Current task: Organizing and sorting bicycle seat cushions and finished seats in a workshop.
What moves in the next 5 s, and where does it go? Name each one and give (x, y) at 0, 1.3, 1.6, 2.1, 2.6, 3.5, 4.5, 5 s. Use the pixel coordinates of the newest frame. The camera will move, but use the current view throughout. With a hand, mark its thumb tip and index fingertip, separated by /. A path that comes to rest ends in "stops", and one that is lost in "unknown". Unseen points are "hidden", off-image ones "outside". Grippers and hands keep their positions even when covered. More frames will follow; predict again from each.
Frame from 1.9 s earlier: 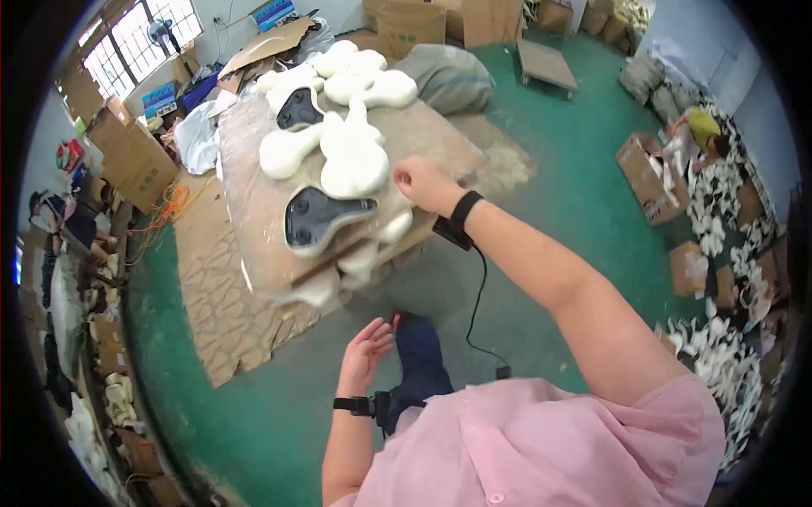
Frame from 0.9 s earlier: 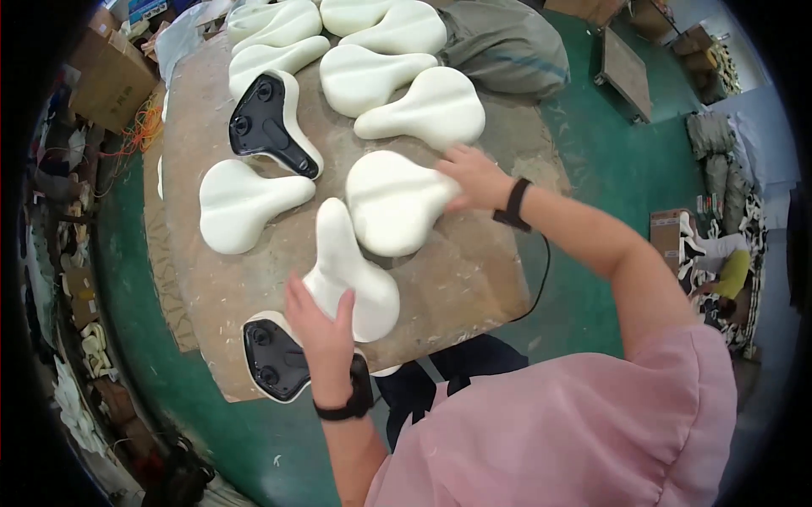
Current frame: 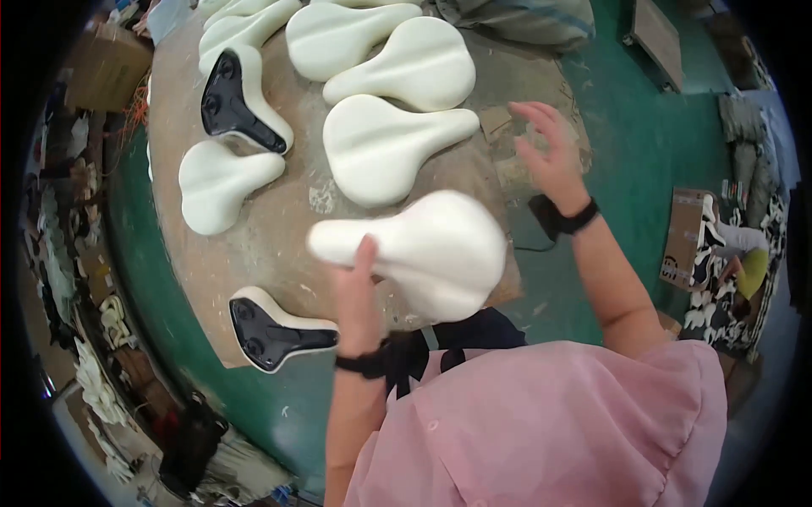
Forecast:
white foam bicycle seat: (421, 251) (448, 207) stops
white seat with black base: (273, 331) (395, 338) (432, 305) (427, 329) (430, 274) (433, 280) (471, 286) (471, 286)
white foam bicycle seat: (221, 184) (221, 184) (221, 184) (221, 184) (219, 176) (308, 304) (345, 308) (336, 316)
white seat with black base: (240, 101) (240, 101) (240, 101) (240, 101) (240, 101) (240, 101) (240, 101) (244, 85)
left hand: (365, 241)/(352, 231) (343, 357)/(310, 316) (368, 331)/(358, 305) (421, 324)/(441, 256) (243, 195)/(232, 163) (268, 259)/(284, 269) (319, 332)/(312, 291) (274, 333)/(260, 306)
right hand: (522, 143)/(519, 109) (509, 270)/(513, 249) (475, 333)/(482, 303) (422, 344)/(458, 281) (478, 259)/(490, 260) (486, 285)/(496, 282) (517, 319)/(519, 299) (281, 138)/(309, 96)

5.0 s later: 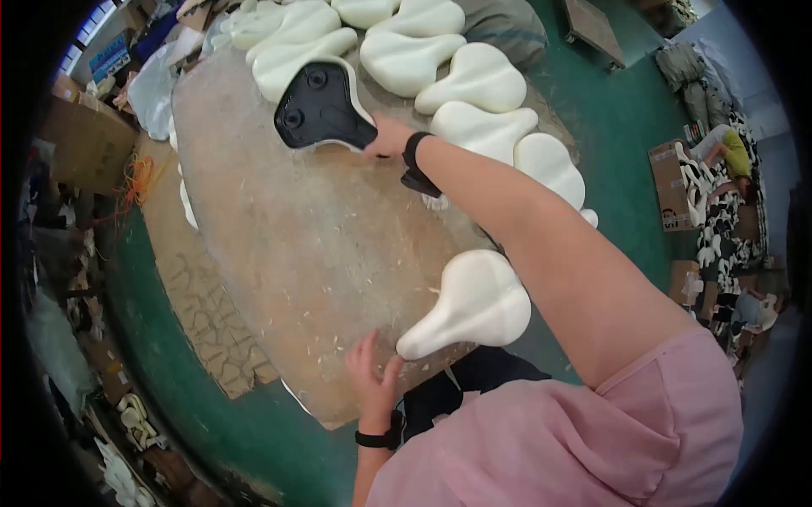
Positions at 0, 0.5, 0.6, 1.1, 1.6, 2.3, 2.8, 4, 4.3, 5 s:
white seat with black base: (321, 108) (342, 115) (342, 129) (402, 269) (400, 268) hidden hidden (407, 275) stops
large open cardboard box: hidden hidden hidden hidden hidden outside outside outside (424, 506) (424, 485)
white foam bicycle seat: hidden hidden hidden hidden hidden hidden outside outside outside (457, 439)
white foam bicycle seat: hidden hidden hidden hidden hidden hidden outside outside outside (369, 455)
left hand: (402, 358)/(378, 333) (365, 353)/(372, 338) (368, 361)/(374, 347) (353, 349)/(360, 337) (415, 344)/(417, 309) (521, 381)/(526, 349) (540, 483)/(545, 482) (347, 505)/(347, 501) (314, 503)/(314, 500) (384, 425)/(384, 410)
right hand: (360, 161)/(372, 125) (373, 100)/(339, 121) (362, 119)/(348, 141) (453, 248)/(426, 221) (429, 244)/(401, 226) (608, 423)/(615, 410) outside outside outside (425, 454)/(447, 458)

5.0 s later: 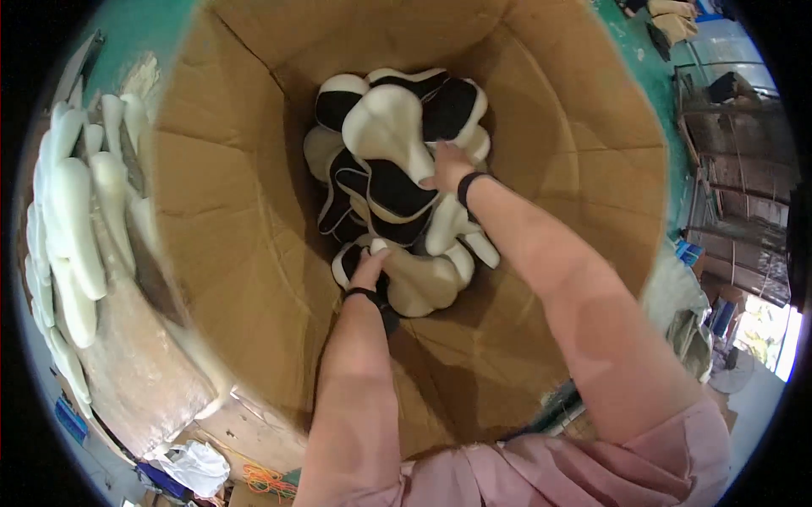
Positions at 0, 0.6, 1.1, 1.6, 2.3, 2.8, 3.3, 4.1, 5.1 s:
white foam bicycle seat: (387, 129) (383, 144) hidden hidden (49, 327) stops
white seat with black base: (398, 188) (377, 206) hidden hidden hidden hidden (59, 375) hidden (70, 374)
white seat with black base: (391, 223) (362, 230) hidden hidden (93, 440) stops
white foam bicycle seat: (419, 279) (407, 300) (485, 473) hidden (117, 476) (107, 473) stops
left hand: (371, 250)/(358, 245) (384, 256)/(369, 228) unknown
right hand: (406, 185)/(425, 142) (409, 201)/(414, 181) (788, 218)/(747, 121) unknown

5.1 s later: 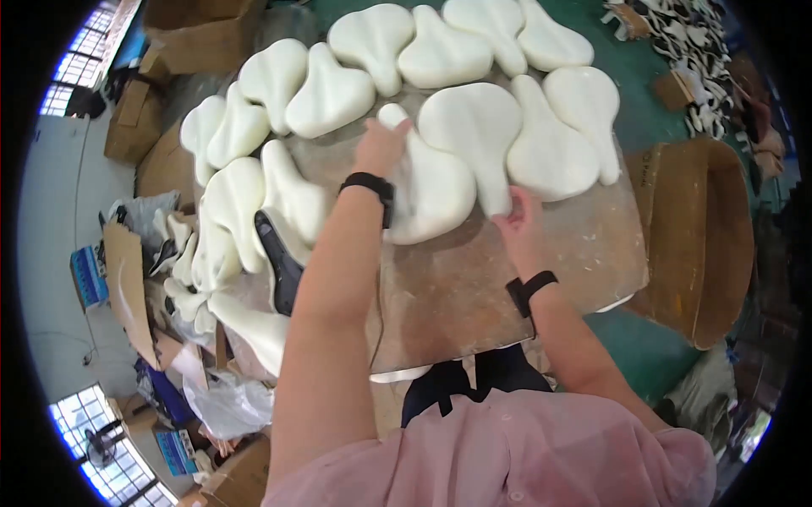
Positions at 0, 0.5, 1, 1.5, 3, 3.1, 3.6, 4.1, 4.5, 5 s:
white seat with black base: (426, 185) (437, 189) (405, 196) stops
white seat with black base: (282, 260) (282, 260) (310, 295) (299, 180) (330, 163) (340, 158) (336, 178) (339, 178) (352, 169) (352, 169)
white foam bicycle seat: (258, 330) (258, 330) (258, 330) (258, 330) (258, 330) (258, 330) (258, 330) (310, 338) (319, 342) (319, 342)
white foam bicycle seat: (293, 195) (293, 195) (293, 195) hidden (307, 222) (295, 223) stops
left hand: (413, 126)/(373, 125) (425, 148)/(383, 134) (291, 221)/(266, 204) (320, 229)/(285, 226) (295, 177)/(292, 154) (278, 197)/(266, 171) (265, 287)/(225, 275) (302, 296)/(270, 272) (315, 271)/(285, 239) (331, 156)/(317, 142)
right hand: (496, 220)/(510, 193) (497, 215)/(511, 191) (512, 244)/(518, 220) (529, 255)/(527, 238) (357, 219)/(351, 183) (361, 210)/(361, 172) (349, 186)/(323, 153) (344, 155)/(339, 116) (337, 135)/(342, 125) (363, 111)/(335, 97)

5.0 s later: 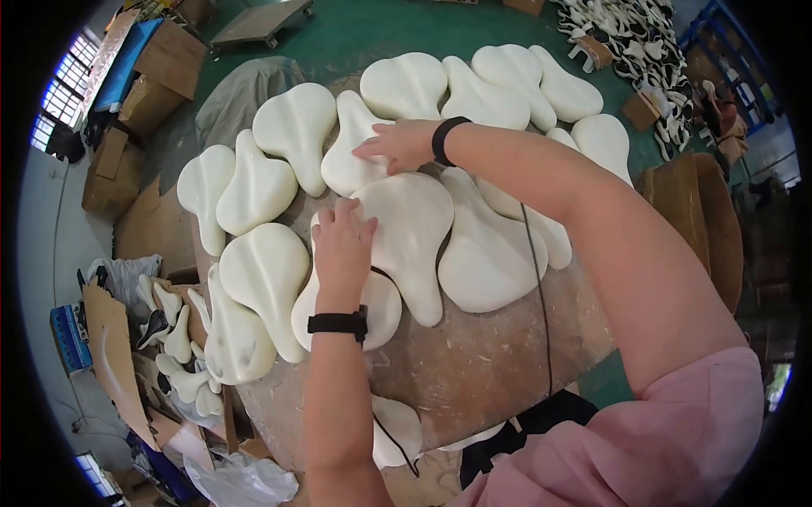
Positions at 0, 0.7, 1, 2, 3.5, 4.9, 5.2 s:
white foam bicycle seat: (392, 431) (392, 431) (392, 431) (616, 331) hidden (656, 286) (656, 286)
white foam bicycle seat: hidden hidden hidden hidden hidden (727, 230) (747, 227)
yellowish seat with black base: hidden hidden hidden hidden (645, 257) (735, 223) (744, 238)
left hand: (371, 219)/(351, 203) (363, 183)/(333, 174) (348, 196)/(316, 183) (619, 285)/(580, 262) (656, 251)/(639, 253) (734, 258)/(728, 229) (745, 275)/(726, 257)
right hand: (394, 166)/(359, 150) (402, 158)/(367, 141) (394, 179)/(360, 142) (679, 361)/(677, 354) (652, 284)/(651, 294) (734, 248)/(721, 243) (751, 264)/(745, 226)

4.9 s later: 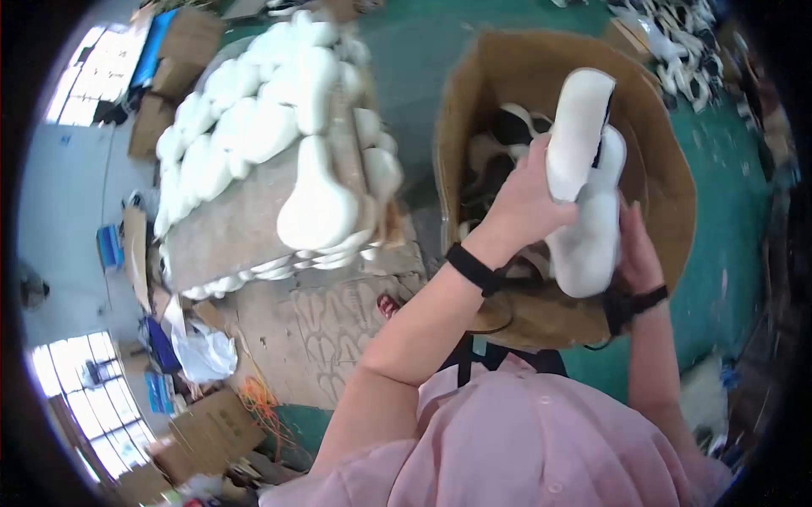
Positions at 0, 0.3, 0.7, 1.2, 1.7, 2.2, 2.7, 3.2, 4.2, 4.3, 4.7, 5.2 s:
white foam bicycle seat: (606, 158) (366, 101) (197, 193) (273, 189) (285, 187) stops
white seat with black base: (585, 241) (343, 176) (209, 251) (232, 248) (232, 248) (239, 240) (245, 260) (269, 253) (265, 243) (264, 242) (265, 236) (264, 235)
yellowish seat with black base: (580, 131) (198, 146) (166, 267) (147, 265) (173, 244) (189, 257) (189, 257) (185, 258) (215, 236) (220, 236) (225, 223) (227, 228)
left hand: (565, 205)/(547, 142) (239, 193)/(224, 168) (178, 251)/(185, 258) (157, 266)/(153, 272) (182, 265)/(164, 247) (187, 256)/(187, 240) (236, 299)/(230, 273) (208, 266)/(204, 250) (228, 268)/(228, 251) (237, 271)/(223, 248) (249, 256)/(231, 234) (202, 257)/(196, 240)
right hand: (629, 200)/(598, 187) (344, 184)/(369, 104) (232, 228)/(221, 190) (290, 239)/(276, 209) (241, 212)/(244, 200) (249, 209)/(275, 199) (246, 212)/(241, 200) (253, 226)/(259, 203) (279, 260)/(279, 237) (289, 288)/(297, 266) (277, 275)/(293, 253) (365, 335)/(377, 320)

